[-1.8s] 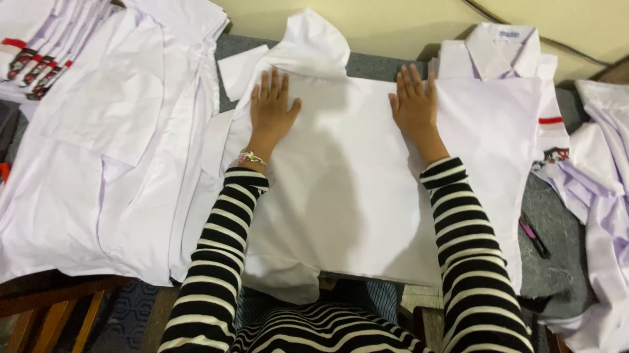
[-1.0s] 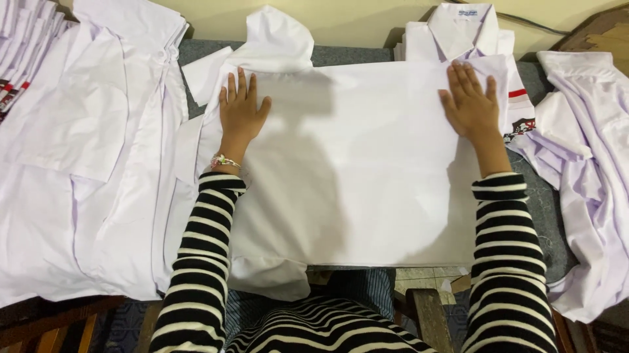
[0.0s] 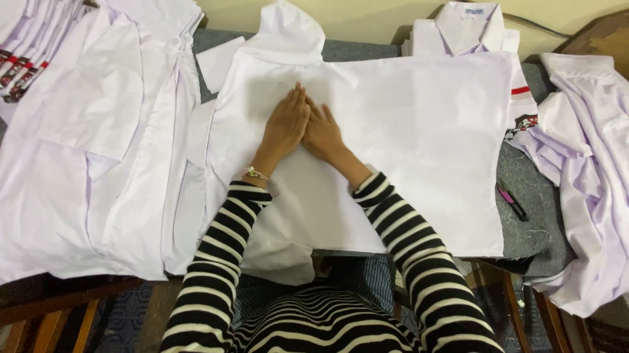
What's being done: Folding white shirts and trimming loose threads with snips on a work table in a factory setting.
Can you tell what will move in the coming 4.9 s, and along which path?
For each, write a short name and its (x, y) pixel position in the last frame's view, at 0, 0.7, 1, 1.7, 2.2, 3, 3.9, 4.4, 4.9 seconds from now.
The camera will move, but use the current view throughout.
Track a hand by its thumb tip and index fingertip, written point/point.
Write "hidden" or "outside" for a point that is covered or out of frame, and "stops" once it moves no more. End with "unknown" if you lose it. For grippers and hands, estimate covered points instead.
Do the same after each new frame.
left hand: (305, 109)/(303, 92) (310, 115)/(302, 90) (305, 112)/(299, 90) (238, 111)/(232, 94) (239, 116)/(240, 102) (250, 124)/(244, 107) (249, 122)/(244, 105) (245, 119)/(243, 107) (246, 118)/(245, 107)
right hand: (297, 126)/(295, 107) (455, 109)/(466, 86) (452, 95)/(470, 79) (227, 136)/(228, 107) (233, 135)/(230, 112) (329, 147)/(325, 127) (276, 173)/(273, 144) (254, 149)/(254, 123) (297, 161)/(292, 139)

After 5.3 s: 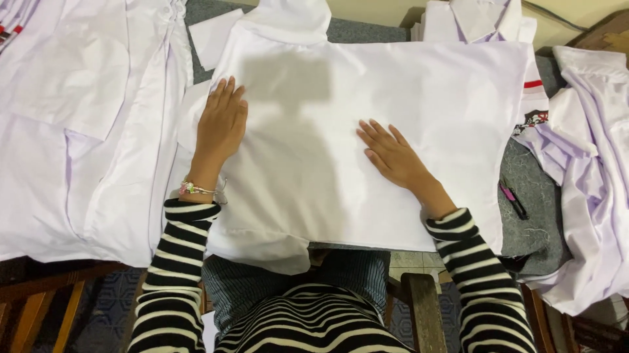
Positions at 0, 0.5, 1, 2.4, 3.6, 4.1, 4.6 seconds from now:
left hand: (244, 101)/(243, 89) (246, 101)/(243, 89) (247, 102)/(244, 89) (246, 102)/(242, 88) (257, 110)/(262, 90) (310, 176)/(313, 148) (311, 176)/(313, 149)
right hand: (366, 152)/(356, 131) (396, 155)/(389, 133) (448, 149)/(463, 127) (322, 207)/(320, 180) (386, 203)/(379, 180) (325, 235)/(327, 182) (328, 236)/(327, 190)

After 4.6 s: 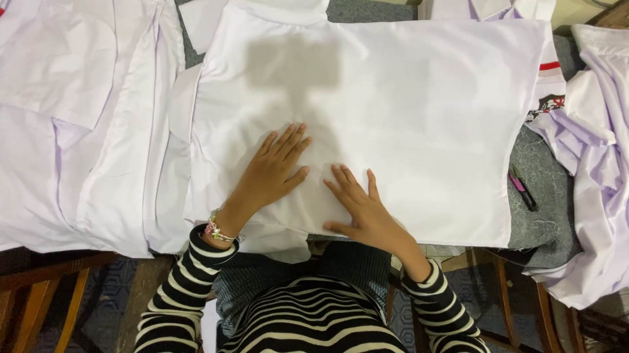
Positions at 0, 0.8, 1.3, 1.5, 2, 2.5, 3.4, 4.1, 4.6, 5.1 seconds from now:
white short-sleeved shirt: (354, 129) (354, 129) (354, 129) (354, 129) (354, 129) (354, 129) (354, 129) (355, 131) (353, 130) (352, 115)
left hand: (308, 167)/(311, 139) (306, 167)/(312, 143) (321, 206)/(332, 180) (321, 207)/(330, 181) (317, 238)/(326, 207) (249, 195)/(247, 163) (235, 197)/(236, 169) (192, 220)/(214, 196) (193, 205)/(212, 190) (188, 154)/(192, 160)
right hand: (326, 229)/(325, 182) (365, 255)/(358, 199) (367, 248)/(358, 201) (364, 251)/(357, 201) (366, 248)/(356, 199) (308, 208)/(293, 187) (375, 201)/(377, 175) (471, 257)/(479, 206) (508, 231)/(500, 215) (523, 177)/(519, 194)

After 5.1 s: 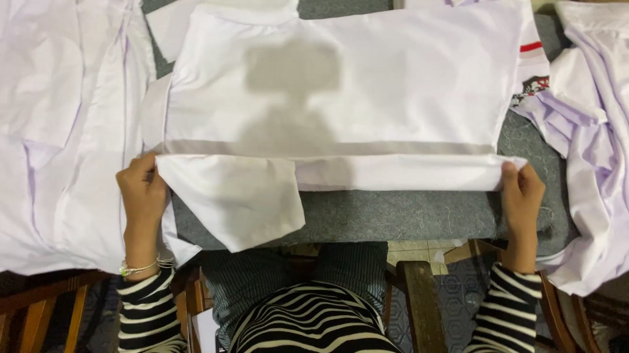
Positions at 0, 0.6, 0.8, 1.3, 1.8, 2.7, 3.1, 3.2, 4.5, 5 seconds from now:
white short-sleeved shirt: (332, 113) (335, 108) (335, 108) (336, 109) (337, 106) (344, 103) (342, 104) (340, 104) (331, 106) (334, 106)
left hand: (162, 165)/(167, 171) (179, 145)/(178, 163) (180, 147)/(175, 149) (181, 152)/(160, 140) (185, 151)/(162, 141) (179, 144)/(162, 142) (178, 146)/(161, 143) (178, 146)/(161, 142) (165, 167)/(165, 179) (166, 169)/(164, 184)
right hand: (510, 163)/(507, 181) (489, 145)/(495, 158) (487, 143)/(499, 153) (417, 162)/(422, 147) (294, 145)/(291, 122) (237, 53)/(262, 56) (239, 56)/(259, 67) (234, 51)/(243, 60) (206, 130)/(192, 110) (227, 96)/(220, 77)

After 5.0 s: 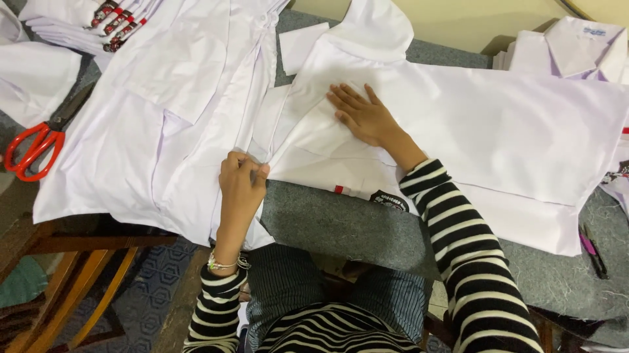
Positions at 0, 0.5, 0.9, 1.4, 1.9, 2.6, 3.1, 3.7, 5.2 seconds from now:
left hand: (266, 164)/(259, 177) (289, 160)/(292, 149) (341, 163)/(338, 133) (342, 168)/(336, 135) (343, 170)/(337, 135) (342, 168)/(337, 136) (342, 169)/(337, 137) (343, 168)/(342, 141) (395, 200)/(407, 177)
right hand: (333, 115)/(327, 97) (365, 124)/(356, 97) (352, 215)/(353, 183) (408, 219)/(410, 190) (504, 229)/(508, 208) (527, 251)/(528, 249) (527, 256)/(527, 258) (582, 224)/(587, 222) (495, 222)/(496, 198)

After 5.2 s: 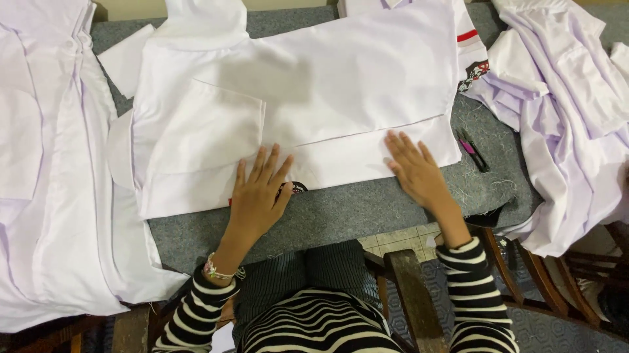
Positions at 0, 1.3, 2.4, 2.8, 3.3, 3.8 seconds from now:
white short-sleeved shirt: (298, 111) (298, 111) (297, 121) (300, 130) (300, 140) (297, 141)
left hand: (290, 182)/(292, 155) (174, 213)/(177, 191) (135, 221)/(135, 223) (138, 236)/(138, 240) (136, 243)/(123, 239) (204, 201)/(202, 176)
right hand: (387, 162)/(384, 139) (438, 179)/(424, 158) (458, 167)/(450, 157) (457, 178)/(451, 170) (453, 186)/(442, 172) (229, 239)/(219, 217)

